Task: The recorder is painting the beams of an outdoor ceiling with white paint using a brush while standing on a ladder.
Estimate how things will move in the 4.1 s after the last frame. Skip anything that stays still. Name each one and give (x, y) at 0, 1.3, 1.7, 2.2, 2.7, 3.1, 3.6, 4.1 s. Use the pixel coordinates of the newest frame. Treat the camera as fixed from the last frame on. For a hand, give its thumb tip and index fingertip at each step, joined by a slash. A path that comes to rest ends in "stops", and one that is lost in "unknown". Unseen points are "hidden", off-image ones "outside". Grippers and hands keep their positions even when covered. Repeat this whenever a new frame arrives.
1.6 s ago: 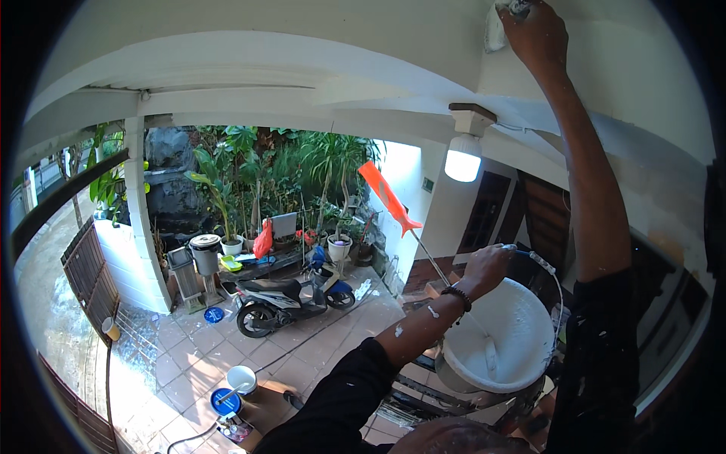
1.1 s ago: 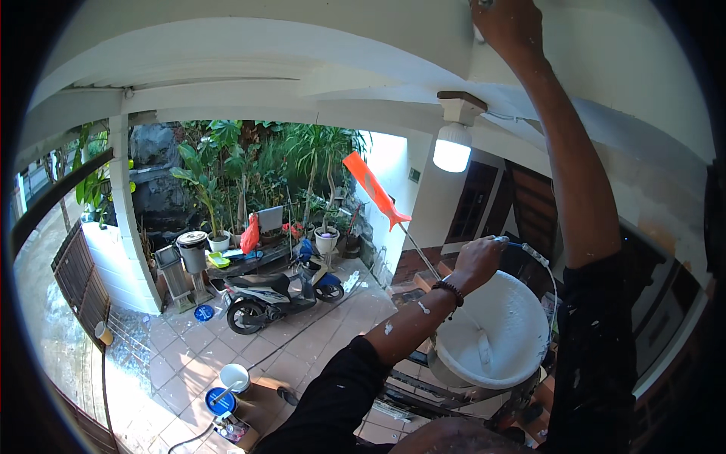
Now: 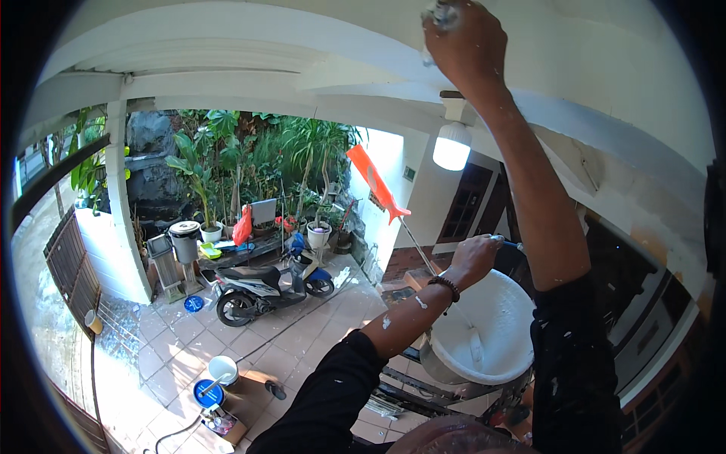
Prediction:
wide paint brush: (439, 25) hidden hidden outside (537, 122) (578, 216) (580, 331) (539, 351)
left hand: (493, 244)/(493, 244) (496, 243)/(496, 244) (494, 242)/(495, 243) (497, 245)/(499, 244) (496, 247)/(495, 249) (492, 246)/(491, 246) (483, 248)/(486, 244) (465, 243)/(471, 237)

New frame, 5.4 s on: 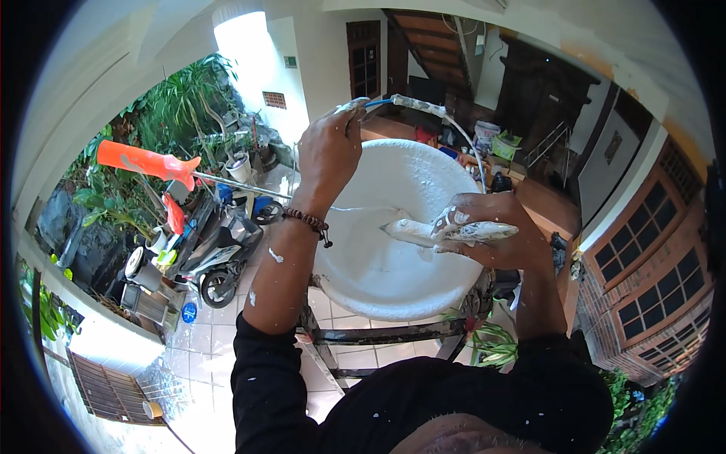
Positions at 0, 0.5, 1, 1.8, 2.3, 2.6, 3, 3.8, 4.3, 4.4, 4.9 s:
wide paint brush: (442, 233) (448, 226) (442, 221) (439, 230) (409, 234) (395, 251) (408, 231) (449, 231) (462, 228) (463, 224) (455, 246)
right hand: (455, 255)/(445, 226) (459, 247)/(452, 216) (460, 238)/(451, 203) (451, 249)/(456, 213) (420, 250)/(408, 220) (402, 262)/(393, 238) (410, 255)/(401, 222) (459, 240)/(463, 222) (488, 229)/(490, 214) (491, 229)/(494, 213) (460, 260)/(479, 230)

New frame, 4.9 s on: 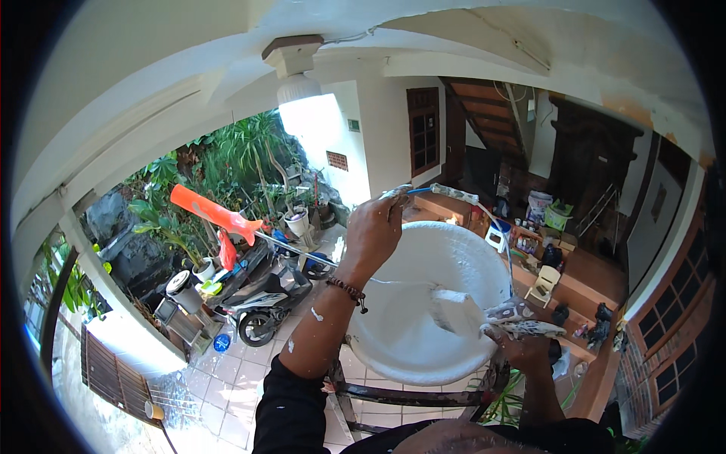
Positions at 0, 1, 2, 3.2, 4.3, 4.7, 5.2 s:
wide paint brush: (482, 320) (387, 70) (397, 62) (520, 66) (542, 78) (622, 62) hidden
right hand: (485, 334)/(506, 306) (402, 87)/(398, 70) (399, 82)/(401, 56) (508, 98)/(518, 67) (555, 115)/(563, 100) (636, 106)/(639, 87) unknown

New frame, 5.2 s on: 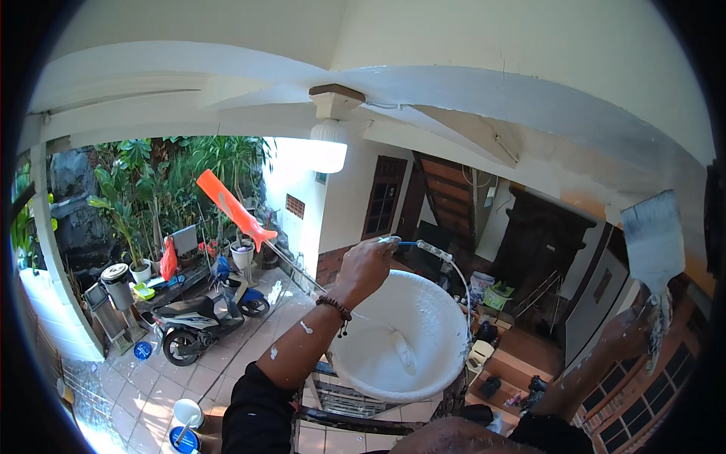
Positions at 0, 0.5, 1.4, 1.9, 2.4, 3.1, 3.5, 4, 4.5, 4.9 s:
wide paint brush: (656, 261) (536, 258) (440, 183) (395, 125) (399, 136) (409, 137) (443, 133) (403, 132) (410, 135) (418, 139)
left hand: (390, 249)/(395, 242) (390, 248)/(395, 241) (381, 250)/(386, 243) (384, 254)/(385, 248) (384, 253)/(386, 246) (388, 250)/(388, 246) (386, 250)/(387, 246) (386, 252)/(386, 246) (386, 252)/(387, 246) (383, 254)/(382, 250)
right hand: (640, 307)/(652, 295) (545, 287)/(560, 275) (464, 185)/(459, 185) (418, 130)/(409, 128) (421, 143)/(412, 139) (434, 150)/(424, 145) (466, 153)/(456, 148) (420, 135)/(413, 135) (428, 139)/(421, 138) (437, 148)/(428, 145)

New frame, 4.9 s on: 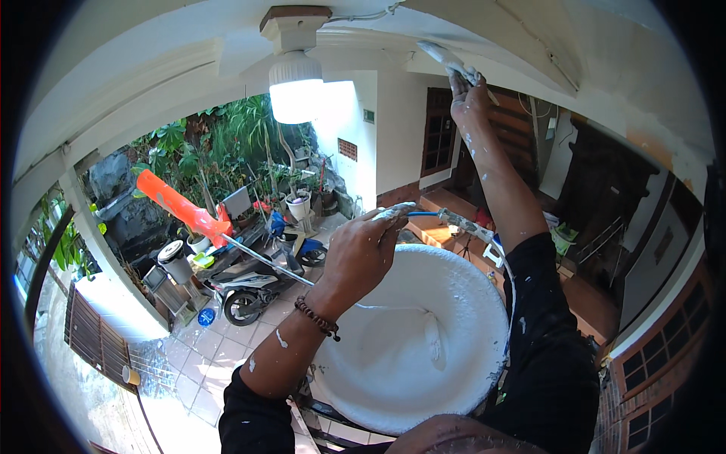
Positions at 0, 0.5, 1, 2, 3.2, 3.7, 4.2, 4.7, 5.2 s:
wide paint brush: (453, 62) (469, 55) (473, 49) (458, 66) (473, 207) (480, 228) (463, 162) (455, 56) (455, 54)
right hand: (480, 71)/(468, 69) (497, 70)/(486, 67) (503, 58)/(491, 54) (497, 83)/(483, 77) (467, 186)/(475, 203) (493, 209)/(483, 223) (475, 163)/(470, 172) (460, 60)/(459, 73) (455, 63)/(460, 75)

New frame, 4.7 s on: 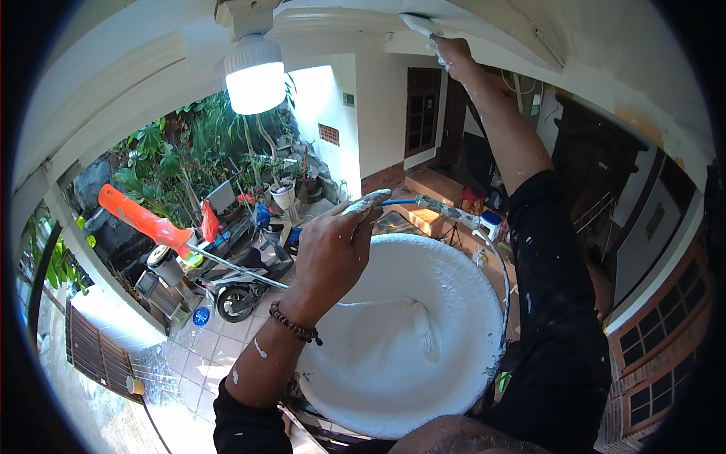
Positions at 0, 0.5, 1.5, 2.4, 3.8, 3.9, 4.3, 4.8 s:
wide paint brush: (427, 31) (427, 29) (454, 29) (489, 66) (405, 26) (422, 26) (372, 50) (490, 41)
left hand: (371, 219)/(377, 200) (377, 218)/(381, 204) (372, 218)/(375, 209) (375, 216)/(381, 198) (379, 215)/(384, 202) (377, 213)/(382, 203) (383, 216)/(386, 201) (385, 212)/(388, 201)
right hand: (433, 35)/(432, 48) (427, 38)/(434, 50) (460, 38)/(458, 51) (494, 81)/(489, 92) (418, 28)/(406, 46) (446, 36)/(434, 55) (387, 48)/(383, 64) (514, 60)/(501, 78)

